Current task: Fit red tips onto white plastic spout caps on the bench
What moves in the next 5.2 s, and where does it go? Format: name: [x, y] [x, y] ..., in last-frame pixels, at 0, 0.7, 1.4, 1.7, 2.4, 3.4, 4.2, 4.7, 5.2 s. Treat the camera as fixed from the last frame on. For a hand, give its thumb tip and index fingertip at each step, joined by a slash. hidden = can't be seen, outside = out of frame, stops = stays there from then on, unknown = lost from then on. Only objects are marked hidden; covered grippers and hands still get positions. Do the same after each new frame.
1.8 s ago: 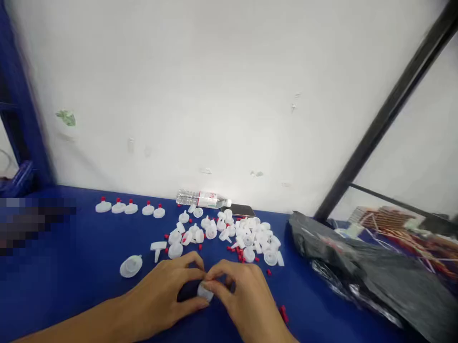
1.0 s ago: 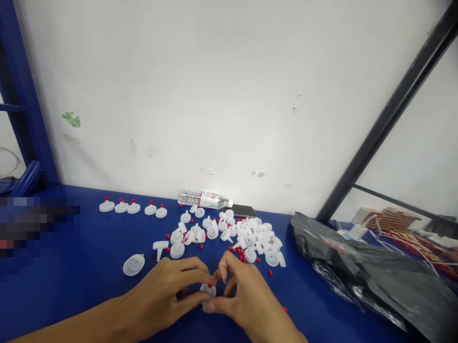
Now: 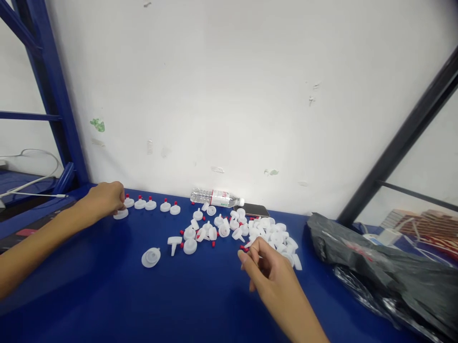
white plastic spout cap: [175, 242] [175, 242] [200, 268] [209, 290] [211, 284] [213, 286] [173, 215] [148, 218] [142, 214]
right hand: [241, 251]/[256, 269] [239, 251]/[254, 269] [289, 284]/[284, 289] [280, 289]/[275, 293] [256, 277]/[243, 272] [214, 279]/[206, 279] [236, 251]/[233, 243] [235, 251]/[229, 244] [236, 255]/[227, 247]

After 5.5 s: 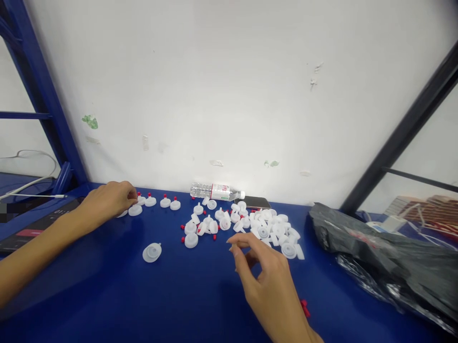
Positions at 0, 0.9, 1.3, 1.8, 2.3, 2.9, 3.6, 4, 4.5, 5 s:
white plastic spout cap: [152, 252] [152, 252] [157, 248] [217, 274] [224, 272] [219, 274] [216, 275] [156, 209] [153, 209] [151, 210]
small red tip: [182, 239] [182, 239] [182, 239] [183, 239] [183, 238] [212, 263] [213, 263] hidden hidden hidden
left hand: [138, 199]/[134, 203] [172, 213]/[155, 221] [177, 238]/[175, 242] [217, 264]/[219, 262] [184, 241]/[185, 243] [211, 266]/[216, 269] [217, 266]/[217, 265] [160, 202]/[161, 203] unknown
right hand: [237, 247]/[227, 242] [236, 250]/[226, 246] [235, 250]/[226, 246] [208, 281]/[206, 274] [215, 276]/[216, 271] [210, 283]/[211, 280] [204, 288]/[210, 255] [214, 265]/[214, 247] [215, 267]/[213, 257] [216, 266]/[214, 261]

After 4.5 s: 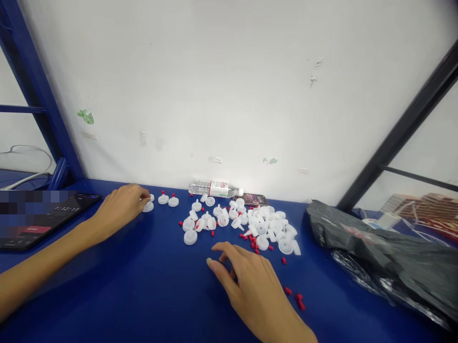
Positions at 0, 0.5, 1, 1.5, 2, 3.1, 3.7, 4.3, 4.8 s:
white plastic spout cap: [190, 237] [190, 237] [191, 237] [214, 260] [217, 264] [217, 264] [214, 268] [161, 206] [162, 205]
small red tip: [180, 224] [180, 224] [181, 224] [181, 225] [181, 225] [209, 256] hidden hidden hidden
right hand: [212, 262]/[211, 253] [214, 262]/[212, 257] [215, 262]/[212, 259] [209, 273]/[210, 259] [213, 271]/[212, 258] [214, 274]/[214, 267] [207, 279]/[210, 271] [217, 258]/[212, 245] [219, 258]/[213, 250]

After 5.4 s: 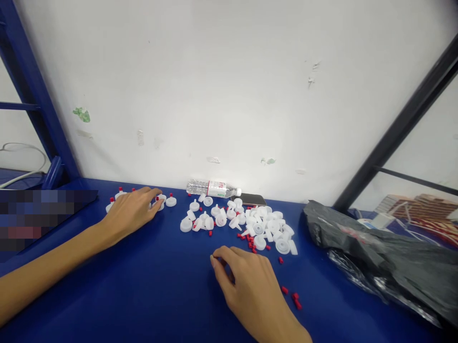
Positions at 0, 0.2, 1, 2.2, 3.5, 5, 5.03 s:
white plastic spout cap: [186, 225] [186, 225] [211, 261] [211, 263] [171, 209] [168, 205] [168, 205]
left hand: [162, 198]/[162, 195] [177, 206]/[178, 202] [202, 231]/[201, 234] [206, 238]/[211, 243] [174, 205]/[175, 203] [168, 199]/[171, 200] [168, 199]/[171, 200]
right hand: [218, 258]/[213, 265] [218, 259]/[214, 267] [207, 267]/[209, 261] [209, 269]/[212, 266] [215, 260]/[208, 249] [288, 244]/[286, 245] [288, 244]/[286, 246]

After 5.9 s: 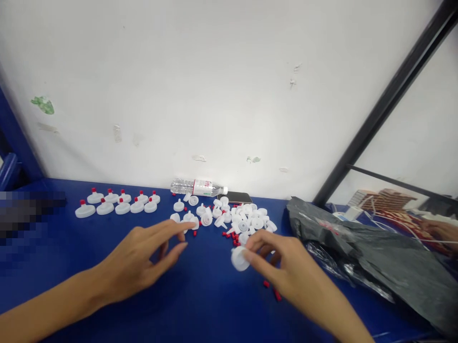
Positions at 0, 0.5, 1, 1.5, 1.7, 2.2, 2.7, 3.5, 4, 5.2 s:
white plastic spout cap: [240, 258] [200, 276] [188, 263] [188, 261] [185, 260] [185, 264] [188, 284] [188, 282] hidden [80, 229]
small red tip: hidden hidden hidden hidden hidden hidden hidden [190, 273] hidden [78, 219]
small red tip: hidden hidden hidden hidden [217, 262] [217, 262] [217, 285] [218, 318] hidden hidden
left hand: [181, 245]/[194, 227] [198, 267]/[197, 271] [193, 245]/[194, 253] [192, 250]/[197, 248] [190, 251]/[196, 241] [192, 269]/[199, 258] [193, 292]/[207, 245] [190, 272]/[198, 280] unknown
right hand: [246, 252]/[245, 260] [211, 270]/[206, 262] [271, 292]/[267, 283] [241, 266]/[236, 270] [239, 267]/[236, 263] [231, 253]/[229, 259] [191, 278]/[179, 288] [220, 317]/[220, 290] [225, 292]/[223, 295] [218, 276]/[220, 280]

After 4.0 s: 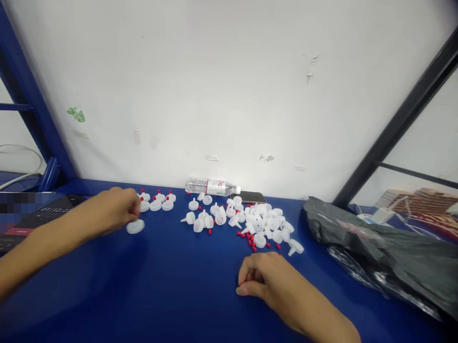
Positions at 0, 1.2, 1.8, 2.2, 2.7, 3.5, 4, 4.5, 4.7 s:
white plastic spout cap: [190, 218] [194, 217] [209, 252] [210, 260] [207, 278] [149, 234] [120, 221] [122, 220] hidden
small red tip: hidden hidden [222, 255] [216, 260] [211, 265] hidden hidden hidden hidden
right hand: [242, 290]/[240, 294] [235, 275]/[237, 278] [217, 259]/[213, 260] [216, 260]/[213, 263] [207, 272]/[204, 272] [224, 251]/[237, 255] [261, 223]/[258, 228] [293, 239]/[295, 237] [297, 245]/[298, 251]

